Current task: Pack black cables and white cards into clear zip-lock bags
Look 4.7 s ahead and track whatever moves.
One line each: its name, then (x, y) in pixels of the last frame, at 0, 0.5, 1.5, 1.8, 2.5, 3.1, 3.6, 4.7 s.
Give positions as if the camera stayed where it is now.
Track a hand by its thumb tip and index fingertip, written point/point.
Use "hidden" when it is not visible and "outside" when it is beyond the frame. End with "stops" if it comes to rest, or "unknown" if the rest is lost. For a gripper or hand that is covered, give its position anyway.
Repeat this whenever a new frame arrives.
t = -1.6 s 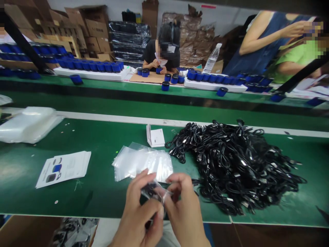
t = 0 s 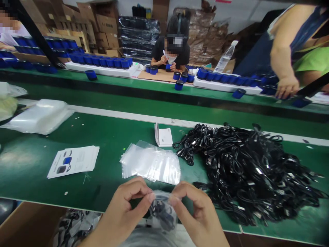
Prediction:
clear zip-lock bag: hidden hidden hidden hidden (146, 169) (151, 186) (153, 181) (151, 176)
right hand: (172, 196)/(173, 211) (170, 198)/(171, 210) (153, 179)/(146, 171) (153, 182)/(145, 182) (160, 169)/(161, 155) (148, 184)/(151, 192) (152, 186)/(147, 193) (161, 180)/(153, 184)

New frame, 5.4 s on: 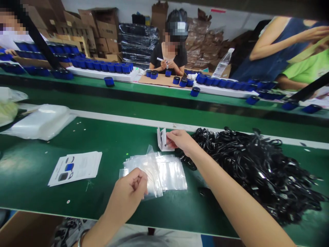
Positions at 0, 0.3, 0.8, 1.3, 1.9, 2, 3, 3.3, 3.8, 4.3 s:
clear zip-lock bag: (150, 168) (153, 165) (146, 158) (138, 153) (149, 159) (151, 165) (151, 170) (151, 169) (151, 170) (150, 174)
white printed card: (164, 138) (166, 141) (167, 147) (146, 205) (157, 188) (158, 180) (151, 169) (151, 168) (150, 168) (149, 171)
coiled black cable: hidden hidden hidden hidden hidden hidden (189, 152) (184, 159) (170, 191) (170, 193)
left hand: (147, 176)/(145, 190) (150, 173)/(149, 185) (143, 168)/(144, 179) (134, 165)/(135, 175) (146, 179)/(148, 190) (154, 188)/(155, 200) (156, 182)/(160, 189) (157, 181)/(160, 188) (157, 183)/(160, 191) (155, 190)/(158, 198)
right hand: (163, 135)/(163, 135) (163, 133)/(166, 138) (173, 153)/(174, 161) (142, 218)/(150, 195) (167, 199)/(160, 199) (169, 199)/(164, 209) (199, 155)/(193, 156) (191, 156)/(191, 159) (166, 194)/(156, 194) (173, 212)/(158, 192)

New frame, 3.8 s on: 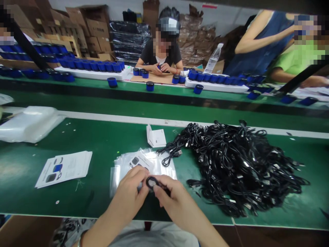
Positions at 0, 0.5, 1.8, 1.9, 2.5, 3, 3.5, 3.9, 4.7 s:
clear zip-lock bag: (140, 165) (139, 169) (148, 184) (148, 183) (149, 179) (147, 183) (143, 178) (155, 201) (154, 202)
white printed card: (139, 164) (138, 167) (142, 183) (142, 182) (144, 178) (143, 183) (138, 181) (154, 203) (154, 204)
coiled black cable: (157, 185) (157, 186) (147, 180) (147, 177) (151, 175) (143, 180) (137, 180) (156, 206) (154, 205)
left hand: (146, 178)/(149, 185) (143, 184)/(147, 191) (139, 181)/(138, 165) (140, 180)/(140, 169) (145, 177)/(141, 164) (147, 180)/(145, 181) (140, 177)/(137, 160) (145, 183)/(148, 181) (147, 189)/(151, 195)
right hand: (153, 188)/(144, 188) (160, 203)/(145, 186) (159, 186)/(166, 195) (158, 186)/(160, 184) (162, 179)/(159, 181) (157, 182)/(160, 189) (160, 180)/(159, 192) (158, 194)/(162, 203) (161, 189)/(158, 198)

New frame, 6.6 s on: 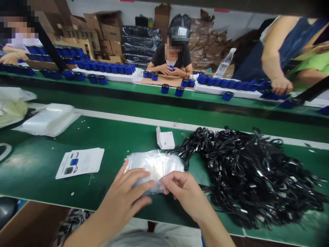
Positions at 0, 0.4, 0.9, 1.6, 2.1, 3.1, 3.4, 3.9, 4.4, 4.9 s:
clear zip-lock bag: (160, 173) (155, 179) (157, 178) (158, 178) (168, 177) (172, 165) (172, 164) (163, 165) (162, 169) (165, 172)
left hand: (144, 197)/(152, 187) (150, 195)/(153, 199) (147, 187)/(150, 176) (147, 246)/(156, 229) (185, 234)/(186, 227) (151, 160)/(155, 150) (148, 159)/(153, 151) (160, 178)/(162, 189) (157, 179)/(162, 174) (163, 184)/(168, 186)
right hand: (160, 178)/(161, 188) (146, 197)/(155, 204) (153, 191)/(155, 202) (150, 193)/(158, 200) (162, 185)/(164, 192) (168, 171)/(169, 181) (167, 172)/(173, 185) (154, 183)/(167, 190) (159, 178)/(158, 189) (163, 182)/(161, 196)

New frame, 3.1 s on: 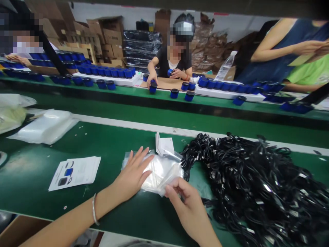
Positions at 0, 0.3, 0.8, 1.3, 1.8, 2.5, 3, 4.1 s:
clear zip-lock bag: (171, 178) (171, 177) (161, 178) (160, 182) (164, 186) (166, 186) (166, 182) (151, 174)
left hand: (149, 170)/(153, 159) (146, 170)/(151, 161) (158, 194)/(160, 207) (154, 195)/(160, 188) (161, 201)/(166, 203) (155, 203)/(153, 216) (159, 203)/(155, 218) (145, 179)/(143, 195)
right hand: (166, 185)/(167, 197) (165, 187)/(172, 202) (151, 199)/(164, 208) (157, 193)/(155, 206) (161, 198)/(159, 215) (162, 212)/(161, 223) (169, 205)/(164, 216) (184, 138)/(182, 146)

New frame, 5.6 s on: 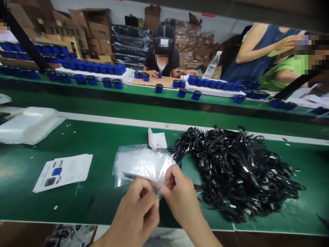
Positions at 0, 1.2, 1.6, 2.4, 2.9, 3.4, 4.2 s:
clear zip-lock bag: (149, 180) (147, 169) (149, 164) (154, 163) (152, 163) (155, 167) (158, 178)
white printed card: (147, 180) (146, 167) (148, 162) (153, 160) (151, 160) (153, 165) (157, 178)
coiled black cable: hidden (164, 148) (160, 191) (158, 184) (160, 176) (158, 176) (159, 181)
left hand: (148, 201)/(153, 210) (144, 179)/(144, 190) (147, 175)/(146, 188) (147, 178)/(149, 188) (149, 180)/(151, 193) (152, 184)/(154, 197) (154, 195)/(159, 204)
right hand: (160, 182)/(166, 186) (168, 147)/(168, 145) (163, 187)/(165, 191) (168, 195)/(160, 192) (169, 184)/(163, 180) (168, 188)/(157, 178) (169, 204)/(162, 189)

